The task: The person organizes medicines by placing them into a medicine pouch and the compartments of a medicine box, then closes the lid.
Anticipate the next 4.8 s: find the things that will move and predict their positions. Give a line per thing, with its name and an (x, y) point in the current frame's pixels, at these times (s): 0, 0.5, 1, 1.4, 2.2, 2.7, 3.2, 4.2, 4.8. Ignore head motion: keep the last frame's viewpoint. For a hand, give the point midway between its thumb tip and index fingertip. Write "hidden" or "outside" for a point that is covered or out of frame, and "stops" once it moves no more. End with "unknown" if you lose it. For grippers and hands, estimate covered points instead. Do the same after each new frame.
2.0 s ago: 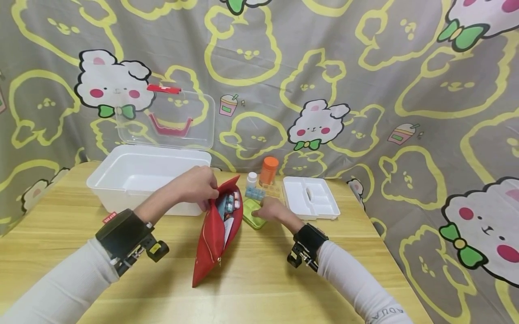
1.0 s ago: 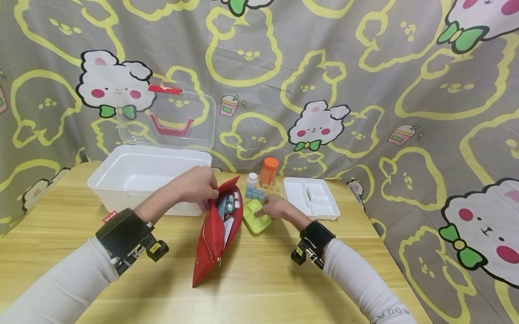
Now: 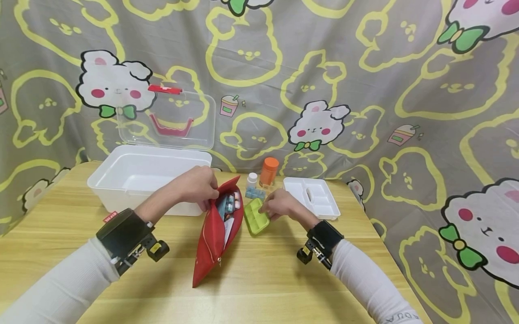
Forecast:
green pill case: (257, 217) (261, 203) (250, 200) (233, 210) (226, 221) (223, 214) hidden hidden hidden
right hand: (261, 212) (266, 198) (255, 195) (238, 205) (224, 225) (223, 227) (223, 226) (239, 187) (237, 190)

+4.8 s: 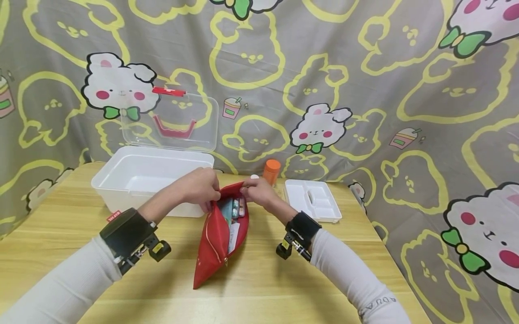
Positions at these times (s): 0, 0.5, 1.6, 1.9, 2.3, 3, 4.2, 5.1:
red zippered pouch: (220, 232) (223, 231) (233, 222) (233, 222) (237, 217) (240, 203) (246, 210) (245, 213)
green pill case: hidden (227, 234) (230, 225) (231, 224) (235, 213) (233, 209) (245, 205) (241, 207)
left hand: (217, 201) (219, 201) (221, 215) (215, 220) (203, 205) (210, 187) (207, 195) (208, 195)
right hand: (240, 191) (247, 190) (270, 190) (273, 190) (282, 195) (279, 198) (292, 195) (291, 193)

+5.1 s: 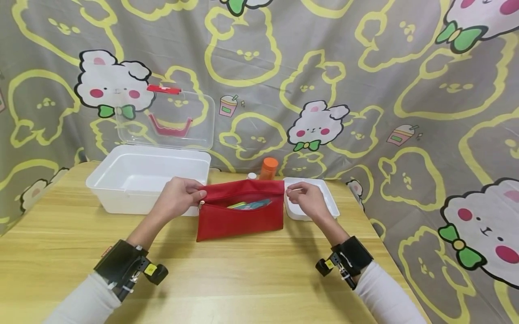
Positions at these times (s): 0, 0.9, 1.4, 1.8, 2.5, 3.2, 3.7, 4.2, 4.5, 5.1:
red zippered pouch: (242, 212) (236, 199) (250, 204) (250, 208) (251, 208) (253, 208) (252, 208) (257, 206) (226, 221) (232, 211)
right hand: (289, 191) (223, 219) (208, 213) (205, 215) (208, 209) (209, 204) (209, 206) (212, 206) (219, 205) (237, 202)

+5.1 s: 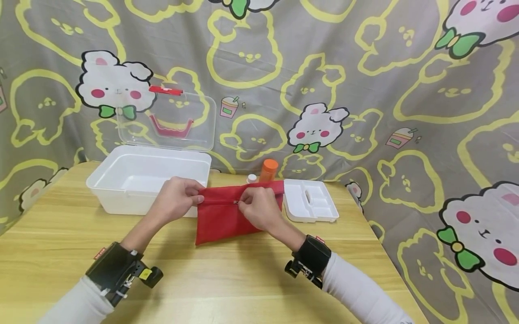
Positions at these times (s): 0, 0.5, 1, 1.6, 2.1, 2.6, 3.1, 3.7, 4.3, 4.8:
left hand: (203, 197) (196, 196) (195, 195) (196, 196) (194, 195) (193, 195) (194, 196) (187, 196) stops
right hand: (238, 203) (259, 202) (266, 201) (272, 201) (276, 199) (279, 198) (279, 199) (284, 201) (285, 203) (281, 204)

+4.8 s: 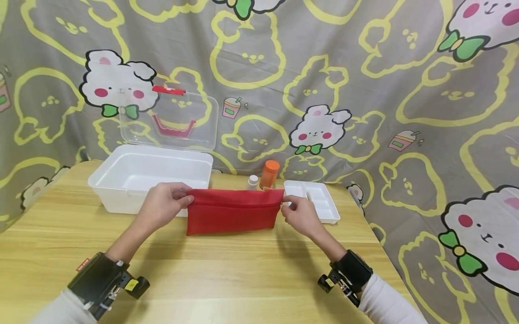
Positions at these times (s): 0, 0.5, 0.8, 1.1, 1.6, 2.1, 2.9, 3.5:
red zippered pouch: (234, 212) (234, 211) (235, 211) (233, 210) (233, 203) (217, 149) (164, 121) (150, 151)
left hand: (191, 199) (193, 208) (194, 211) (195, 217) (191, 209) (169, 149) (111, 107) (97, 133)
right hand: (282, 205) (279, 212) (274, 215) (273, 218) (273, 212) (263, 161) (213, 137) (194, 161)

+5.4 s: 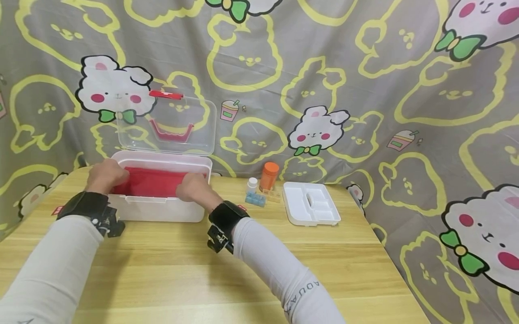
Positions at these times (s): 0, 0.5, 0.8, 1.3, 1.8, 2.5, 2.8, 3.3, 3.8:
red zippered pouch: (154, 183) (155, 185) (157, 185) (169, 188) stops
white compartment tray: (311, 203) (311, 203) (311, 203) (311, 203) (311, 203) (311, 203) (312, 204) (313, 205) (313, 215)
right hand: (181, 192) (180, 193) (185, 186) (224, 162) (282, 176) (314, 198) (314, 200) (316, 202) (316, 208)

